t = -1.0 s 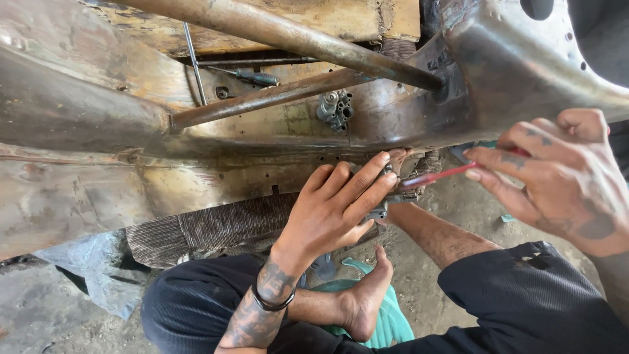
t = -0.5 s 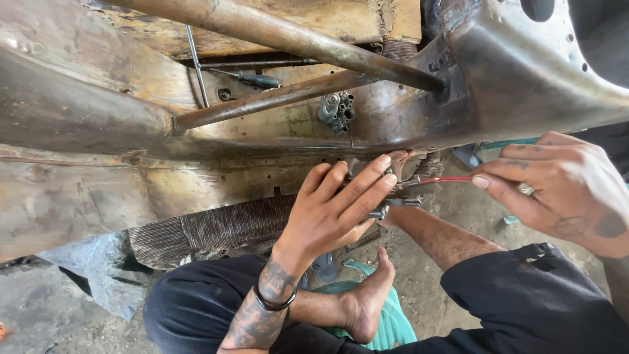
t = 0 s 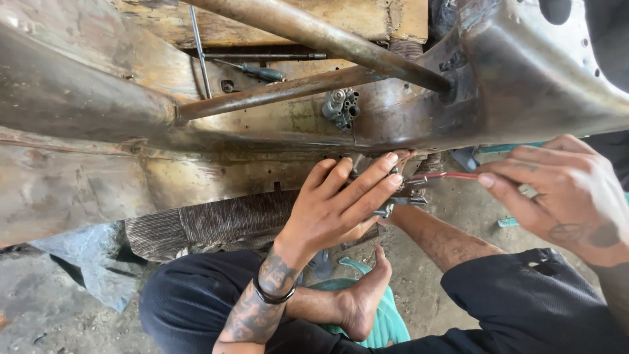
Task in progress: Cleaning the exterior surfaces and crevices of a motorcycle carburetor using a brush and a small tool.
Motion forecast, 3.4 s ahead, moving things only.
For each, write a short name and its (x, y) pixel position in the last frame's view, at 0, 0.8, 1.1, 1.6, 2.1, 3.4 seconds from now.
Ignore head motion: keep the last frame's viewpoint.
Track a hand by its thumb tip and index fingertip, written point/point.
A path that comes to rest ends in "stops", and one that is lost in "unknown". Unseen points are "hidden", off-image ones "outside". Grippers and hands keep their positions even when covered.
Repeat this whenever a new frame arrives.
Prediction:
grey metal carburetor: (380, 191) (377, 215) (387, 214) (382, 199) (369, 225) (370, 260)
red toothbrush: (462, 176) (464, 203) (455, 205) (464, 188) (477, 209) (479, 206)
left hand: (385, 202)/(395, 179) (392, 262)/(376, 178) (397, 263)/(393, 174) (387, 235)/(382, 159) (341, 242)/(392, 184) (334, 255)/(410, 233)
right hand: (483, 182)/(479, 177) (480, 199)/(463, 176) (476, 203)/(463, 179) (473, 195)/(472, 169) (485, 214)/(483, 184) (485, 220)/(482, 189)

